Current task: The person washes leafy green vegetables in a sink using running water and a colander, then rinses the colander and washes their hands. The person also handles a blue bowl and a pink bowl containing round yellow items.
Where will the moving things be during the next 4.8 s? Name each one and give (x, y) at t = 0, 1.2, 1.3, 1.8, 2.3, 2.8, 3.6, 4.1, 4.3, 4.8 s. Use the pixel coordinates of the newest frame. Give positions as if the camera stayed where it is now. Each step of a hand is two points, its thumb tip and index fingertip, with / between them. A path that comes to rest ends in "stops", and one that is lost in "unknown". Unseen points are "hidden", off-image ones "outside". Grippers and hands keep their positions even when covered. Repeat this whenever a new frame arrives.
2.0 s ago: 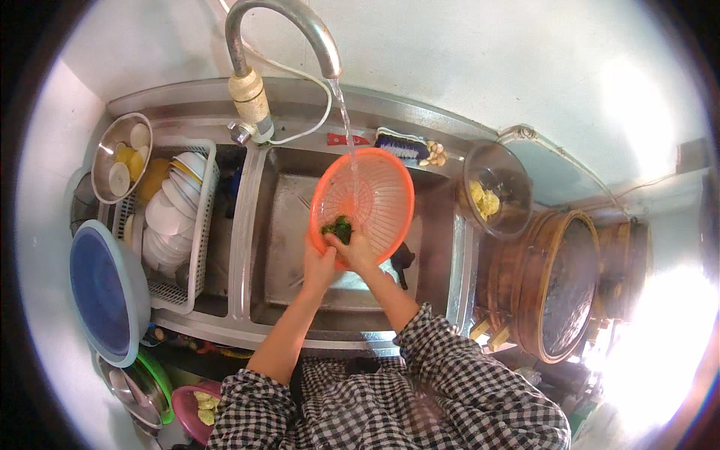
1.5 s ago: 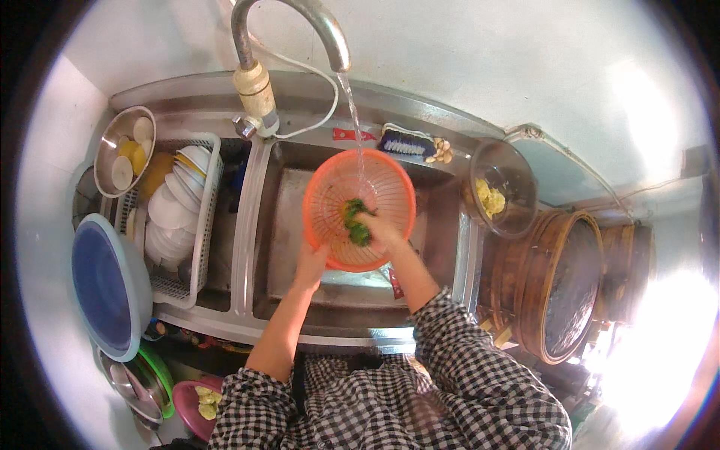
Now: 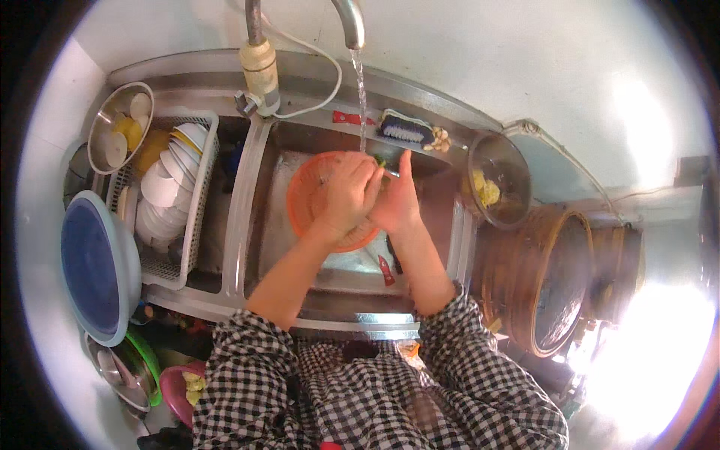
bunch of leafy greens: (380, 169) hidden hidden hidden hidden hidden (460, 128) (357, 238) (405, 292) (447, 438)
left hand: (376, 169)/(374, 168) (404, 136)/(418, 110) (418, 150)/(437, 128) (416, 159)/(425, 134) (404, 153)/(414, 115) (413, 129)/(410, 103) (466, 105)/(442, 123) (369, 206)/(368, 215) (361, 208)/(353, 199) (450, 367)/(447, 367)
right hand: (410, 155)/(364, 154) (404, 127)/(384, 111) (410, 129)/(390, 114) (402, 133)/(381, 118) (413, 151)/(380, 135) (413, 130)/(391, 125) (466, 110)/(431, 114) (385, 222)/(366, 231) (423, 267)/(410, 286) (457, 440)/(454, 437)

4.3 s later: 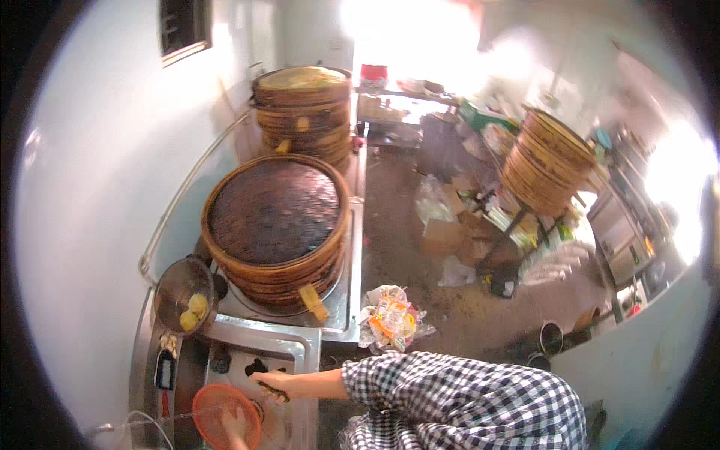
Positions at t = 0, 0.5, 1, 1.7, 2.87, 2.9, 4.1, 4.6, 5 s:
bunch of leafy greens: (273, 390) (478, 286) (542, 263) (639, 281) hidden hidden hidden hidden hidden
left hand: (234, 401)/(231, 405) (370, 323)/(371, 324) (406, 318)/(403, 322) (478, 258)/(475, 259) (451, 391)/(451, 394) (448, 394)/(447, 398) (213, 407)/(214, 412) (205, 397)/(209, 399) (205, 397)/(210, 395)
right hand: (251, 377)/(268, 387) (483, 270)/(477, 278) (548, 259)/(544, 257) (639, 276)/(639, 278) (532, 248)/(535, 252) (519, 250)/(523, 254) (214, 424)/(212, 422) (203, 420)/(202, 419) (210, 415)/(207, 413)

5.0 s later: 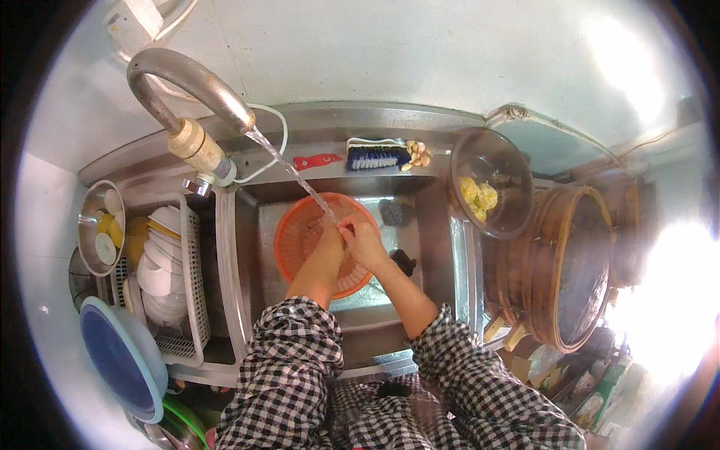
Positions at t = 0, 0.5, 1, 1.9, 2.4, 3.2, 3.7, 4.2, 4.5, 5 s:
orange plastic colander: (322, 244) (322, 244) (322, 244) (328, 245) (347, 244) (339, 252) (344, 246) (348, 229) (354, 236) (358, 232)
left hand: (341, 200)/(343, 202) (322, 201)/(336, 198) (303, 215)/(315, 205) (277, 257)/(263, 246) (323, 251)/(310, 226) (322, 209)/(312, 189) (295, 200)/(299, 196) (282, 199)/(294, 200) (294, 208)/(304, 213) (297, 187)/(301, 186)
right hand: (337, 237)/(336, 231) (326, 195)/(313, 194) (303, 209)/(311, 210) (363, 253)/(372, 246) (325, 239)/(325, 226) (346, 236)/(348, 229) (387, 205)/(382, 212) (405, 190)/(391, 201) (419, 210)/(401, 217) (410, 210)/(404, 210)

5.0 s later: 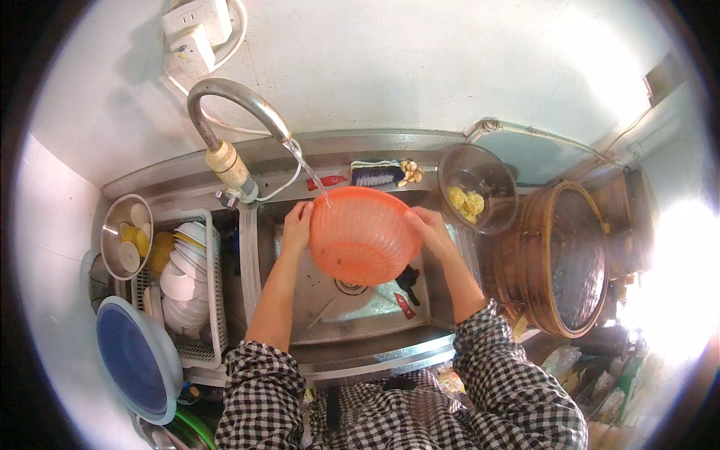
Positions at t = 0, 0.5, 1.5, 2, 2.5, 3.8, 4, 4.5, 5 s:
orange plastic colander: (363, 235) (367, 229) (372, 223) (369, 219) (364, 212) (378, 216) (387, 208) (369, 185) (325, 202)
left hand: (310, 204)/(313, 205) (313, 201)/(319, 208) (316, 199)/(322, 207) (328, 187)/(324, 190) (306, 197)/(310, 201) (316, 204)/(321, 202) (322, 203)/(329, 200) (301, 181)/(310, 174) (262, 199)/(272, 195)
right hand: (406, 215)/(401, 218) (420, 208)/(412, 215) (429, 212)/(415, 212) (416, 214)/(413, 216) (422, 213)/(399, 212) (440, 211)/(416, 208) (450, 214)/(419, 204) (422, 203)/(395, 192) (385, 216)/(374, 216)

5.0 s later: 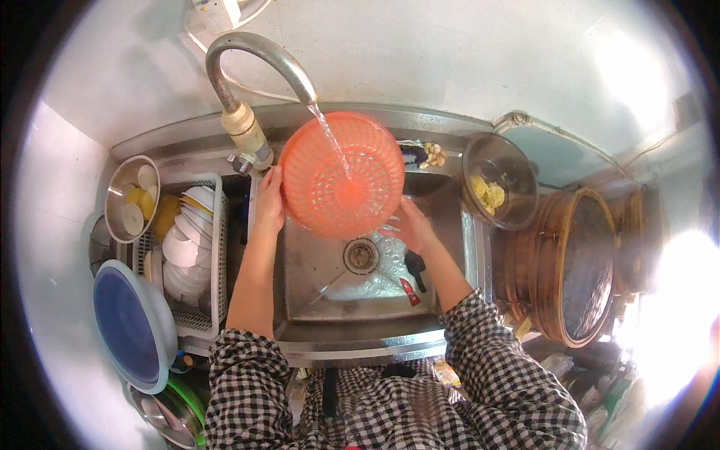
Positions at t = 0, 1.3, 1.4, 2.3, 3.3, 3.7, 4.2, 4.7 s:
orange plastic colander: (342, 175) (356, 211) (355, 215) (356, 212) (382, 202) (394, 176) (379, 203) (387, 212)
left hand: (277, 167)/(287, 163) (295, 203)/(312, 200) (294, 205)/(309, 203) (305, 179)/(319, 185) (326, 162)/(333, 164) (323, 192)/(335, 197) (348, 221)/(352, 212) (382, 285)/(395, 271)
right hand: (403, 197)/(391, 196) (408, 194)/(397, 189) (406, 193)/(394, 187) (381, 204)/(371, 191) (426, 191)/(416, 188) (465, 186)/(438, 173) (407, 234)/(396, 229) (419, 262)/(417, 245)

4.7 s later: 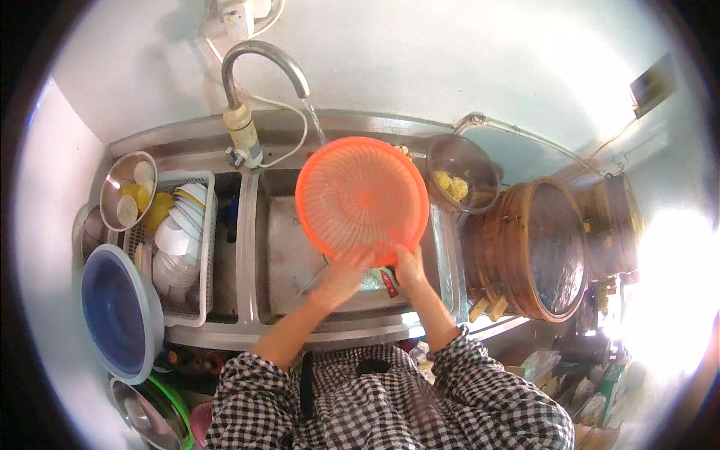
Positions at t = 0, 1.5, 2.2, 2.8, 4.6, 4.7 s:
orange plastic colander: (362, 201) (357, 157) (324, 191) (297, 216) (106, 302) (107, 304)
left hand: (360, 268)/(372, 254) (290, 179)/(286, 176) (263, 216)/(263, 203) (244, 266)/(230, 252) (117, 333)/(114, 333) (120, 336)/(115, 335)
right hand: (392, 243)/(390, 231) (410, 178)/(409, 158) (386, 207)/(392, 166) (343, 226)/(343, 193) (464, 211)/(456, 216) (468, 208)/(460, 214)

